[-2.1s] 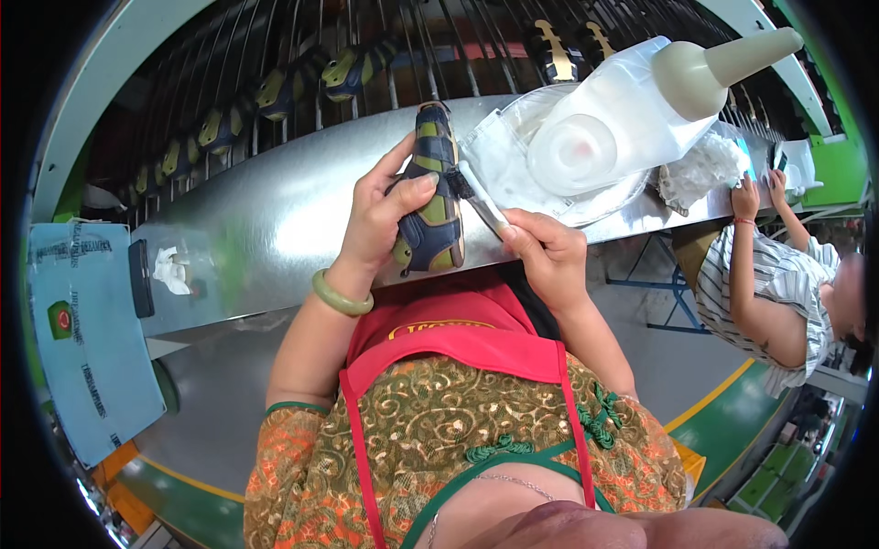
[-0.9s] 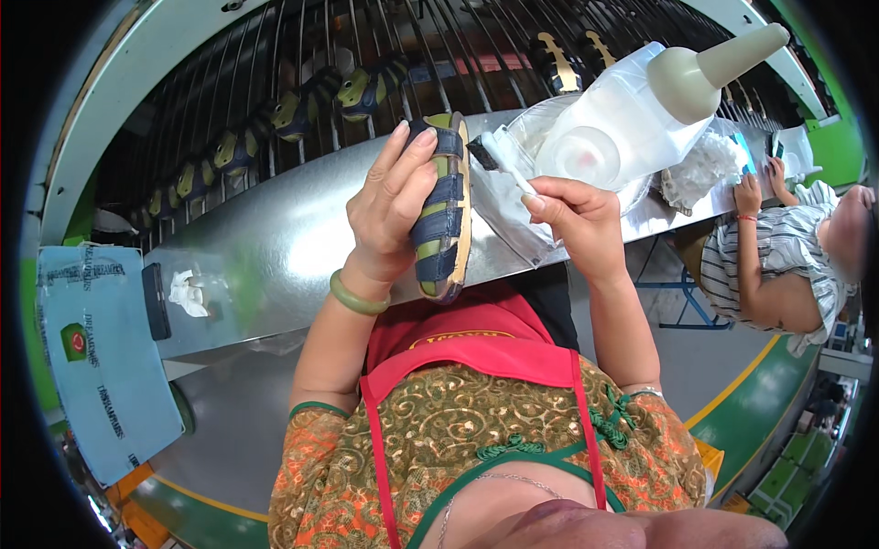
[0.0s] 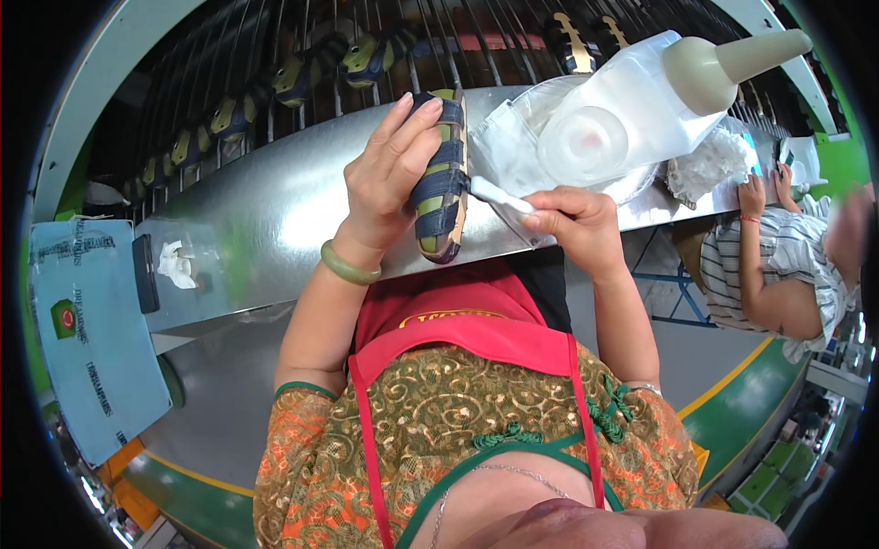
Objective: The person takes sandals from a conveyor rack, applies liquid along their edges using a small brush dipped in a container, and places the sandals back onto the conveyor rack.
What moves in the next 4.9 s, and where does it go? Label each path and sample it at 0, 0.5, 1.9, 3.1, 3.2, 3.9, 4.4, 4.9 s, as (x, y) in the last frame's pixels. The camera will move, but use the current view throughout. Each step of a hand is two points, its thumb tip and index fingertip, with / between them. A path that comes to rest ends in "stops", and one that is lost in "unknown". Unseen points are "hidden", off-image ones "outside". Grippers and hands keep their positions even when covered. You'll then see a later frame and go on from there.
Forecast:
small white brush with black bristles: (503, 198) (499, 213) (579, 179) (521, 127) (497, 129) (496, 171) (502, 167) (602, 133)
navy and olive sandal: (438, 176) (440, 180) (500, 24) (540, 42) stops
navy and olive sandal: (375, 56) (375, 56) (375, 56) (424, 124) (438, 144) (445, 204) (429, 202) (303, 166)
left hand: (446, 158)/(442, 132) (443, 168)/(443, 135) (526, 40)/(509, 19) (373, 111)/(430, 114) (381, 131)/(447, 136) (391, 193)/(459, 205) (370, 198)/(445, 203) (309, 222)/(312, 126)
right hand: (526, 219)/(523, 203) (523, 229)/(519, 210) (586, 208)/(579, 192) (547, 162)/(523, 158) (529, 166)/(510, 162) (537, 184)/(538, 165) (527, 176)/(504, 192) (622, 170)/(606, 165)

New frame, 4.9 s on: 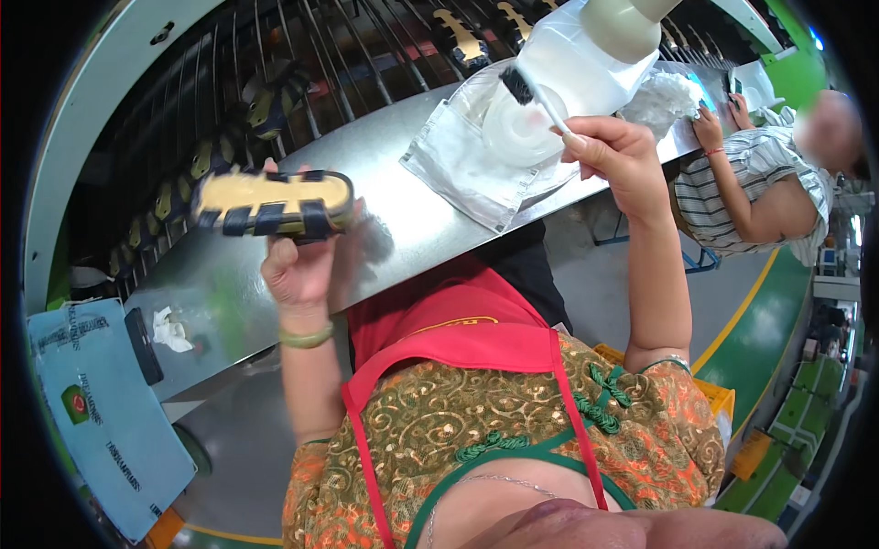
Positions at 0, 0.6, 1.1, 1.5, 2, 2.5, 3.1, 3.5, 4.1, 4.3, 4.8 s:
small white brush with black bristles: (544, 104) (551, 135) (552, 146) (545, 142) (473, 201) (470, 155) (468, 136) (473, 178) (485, 189) (487, 191) (481, 202)
navy and olive sandal: (275, 203) (305, 221) (327, 226) (385, 189) (410, 173) (437, 192) (431, 200) (429, 189) (437, 187) (432, 186) (430, 178)
left hand: (290, 252)/(276, 165) (357, 238)/(321, 189) (385, 227)/(323, 181) (425, 186)/(365, 143) (413, 153)/(389, 134) (432, 170)/(423, 155) (439, 182)/(417, 160) (433, 176)/(416, 147) (441, 181)/(429, 143) (435, 181)/(422, 142) (436, 180)/(419, 135)
right hand: (572, 133)/(556, 133) (573, 155)/(582, 156) (571, 155)/(560, 170) (559, 166)/(559, 160) (506, 225)/(490, 213) (499, 188)/(491, 179) (493, 166)/(492, 152) (499, 203)/(494, 186) (506, 212)/(503, 195) (509, 215)/(506, 198) (503, 220)/(499, 202)

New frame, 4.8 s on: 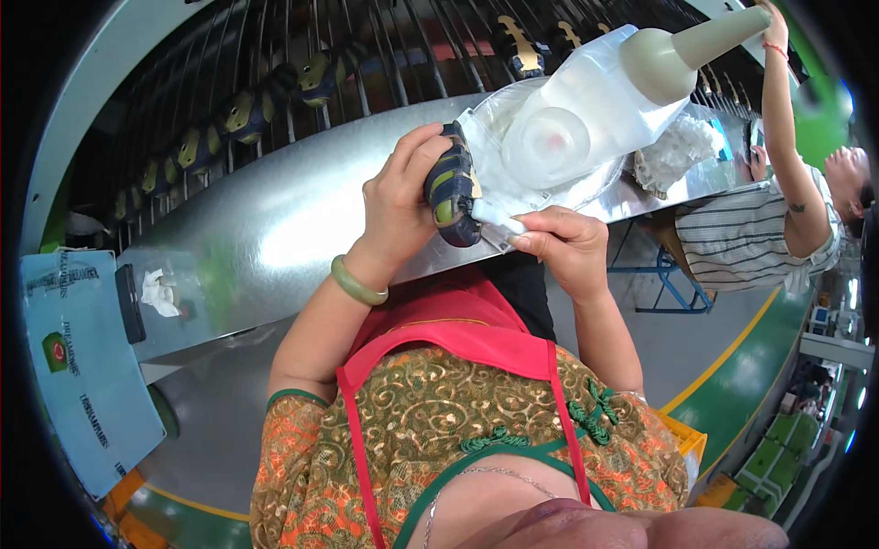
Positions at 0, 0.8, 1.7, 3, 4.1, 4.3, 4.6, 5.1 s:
small white brush with black bristles: (500, 218) (486, 178) (465, 203) (461, 218) (515, 195) (502, 166) (481, 165) (490, 211)
navy and olive sandal: (453, 185) (447, 197) (420, 189) (413, 200) (357, 193) (408, 216) (423, 213) (422, 211)
left hand: (459, 189)/(451, 141) (445, 263)/(464, 188) (404, 199)/(405, 138) (393, 173)/(420, 153) (376, 234)/(389, 141) (433, 205)/(405, 164) (431, 189)/(411, 168) (435, 190)/(414, 163)
right hand: (518, 240)/(517, 222) (505, 199)/(508, 181) (486, 226)/(477, 222) (486, 244)/(483, 228) (523, 227)/(518, 211) (521, 204)/(514, 191) (507, 196)/(504, 183) (516, 231)/(514, 215)

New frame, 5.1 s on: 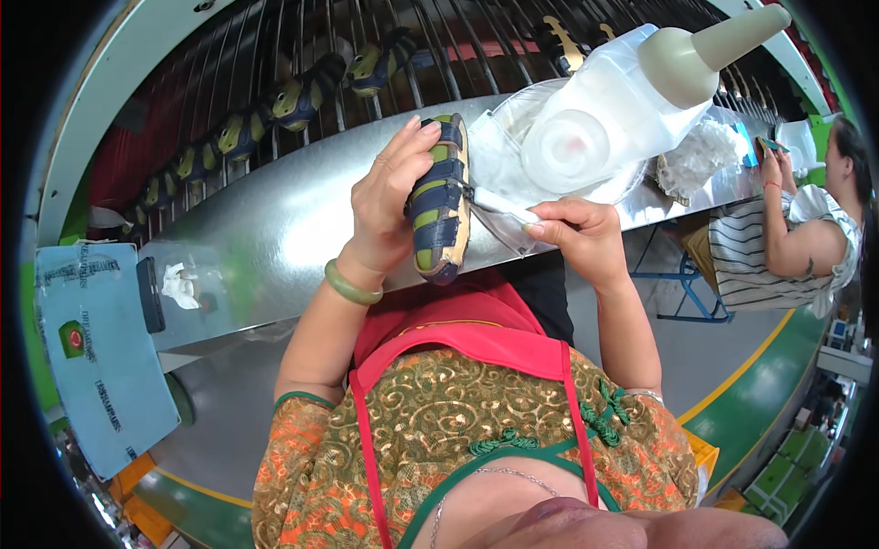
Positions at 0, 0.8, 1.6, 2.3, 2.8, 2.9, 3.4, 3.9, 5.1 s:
small white brush with black bristles: (505, 207) (502, 211) (555, 204) (588, 167) (576, 168) (577, 173) (589, 170) (508, 210) (489, 191)
navy and olive sandal: (439, 199) (422, 199) outside (527, 32) stops
navy and olive sandal: (378, 63) (378, 63) (378, 63) (408, 47) (329, 54) (337, 104) (383, 181) (446, 171) (451, 175)
left hand: (452, 185)/(432, 157) (454, 199)/(434, 152) (514, 23)/(489, 13) (399, 72)/(390, 34) (342, 90)/(337, 53) (335, 143)/(340, 94) (437, 202)/(382, 143) (450, 163)/(427, 133) (453, 168)/(433, 135)
right hand: (531, 227)/(529, 212) (521, 229)/(518, 213) (558, 224)/(555, 213) (611, 195)/(617, 190) (598, 191)/(604, 186) (600, 197)/(604, 191) (604, 184)/(585, 193) (533, 240)/(519, 231) (512, 224)/(508, 208)

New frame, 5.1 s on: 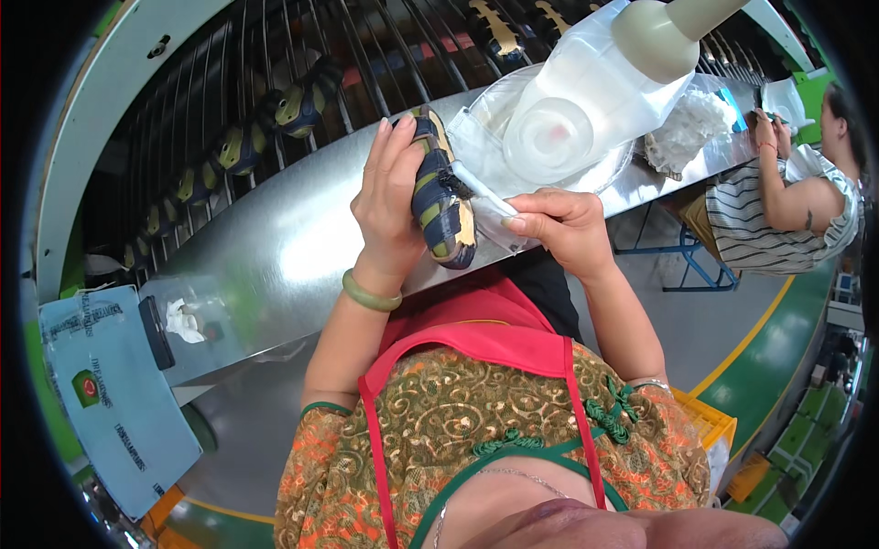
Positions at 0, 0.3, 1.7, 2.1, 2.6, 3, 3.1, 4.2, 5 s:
small white brush with black bristles: (485, 192) (495, 203) (486, 207) (479, 213) (481, 152) (476, 180) (475, 196) (463, 236) (501, 163)
navy and olive sandal: (442, 188) (447, 183) (442, 194) (426, 188) (439, 201) (434, 200) (432, 197) (423, 214) (417, 216)
left hand: (446, 173)/(421, 144) (449, 174)/(432, 138) (410, 193)/(445, 157) (412, 193)/(413, 139) (433, 207)/(426, 152) (419, 192)/(430, 154) (414, 184)/(433, 156) (396, 177)/(439, 174) (441, 212)/(395, 175)
right hand: (512, 223)/(506, 207) (518, 232)/(513, 214) (509, 228)/(506, 214) (500, 231)/(491, 224) (501, 188)/(496, 177) (501, 206)/(499, 189) (503, 217)/(500, 200) (487, 227)/(483, 212) (526, 203)/(521, 193)

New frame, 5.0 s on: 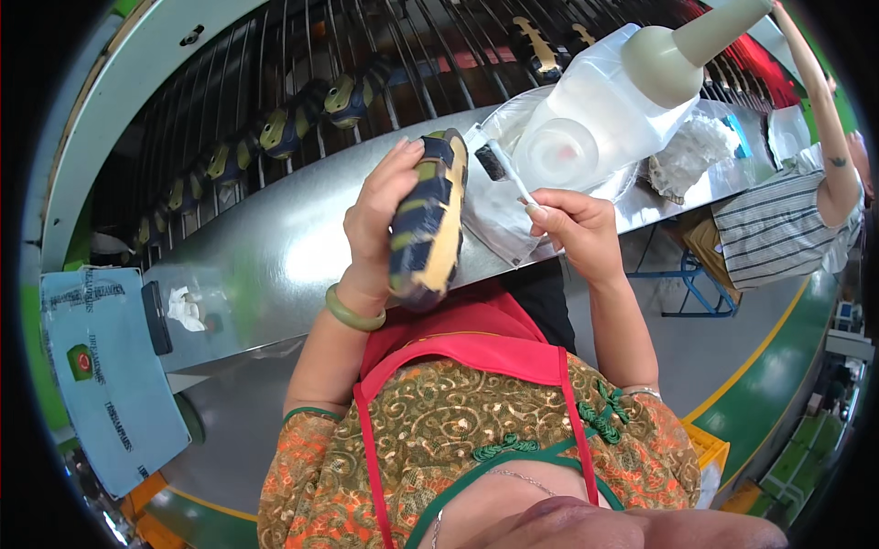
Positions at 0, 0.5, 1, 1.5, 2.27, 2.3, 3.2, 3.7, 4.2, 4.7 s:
small white brush with black bristles: (511, 174) (492, 193) (497, 219) (492, 221) (489, 207) (495, 208) (575, 197) (574, 168) (588, 189) (588, 189)
navy and olive sandal: (429, 218) (435, 214) (434, 208) (438, 202) (394, 177) (386, 161) (436, 67) hidden hidden hidden
navy and olive sandal: (354, 93) (354, 93) (354, 93) (354, 93) (354, 93) (354, 93) (354, 93) (386, 58) (392, 88) (413, 212)
left hand: (453, 215)/(414, 174) (445, 196)/(426, 176) (441, 192)/(422, 168) (444, 198)/(422, 162) (440, 189)/(408, 143) (438, 179)/(407, 136) (495, 100)/(473, 70) (384, 96)/(359, 41) (451, 171)/(370, 83) (446, 294)/(473, 170)
right hand: (533, 213)/(528, 204) (521, 217)/(517, 204) (521, 239)/(518, 225) (517, 243)/(513, 224) (513, 234)/(512, 216) (517, 232)/(517, 215) (575, 227)/(572, 211) (600, 196)/(606, 188) (501, 220)/(522, 148) (469, 207)/(440, 171)

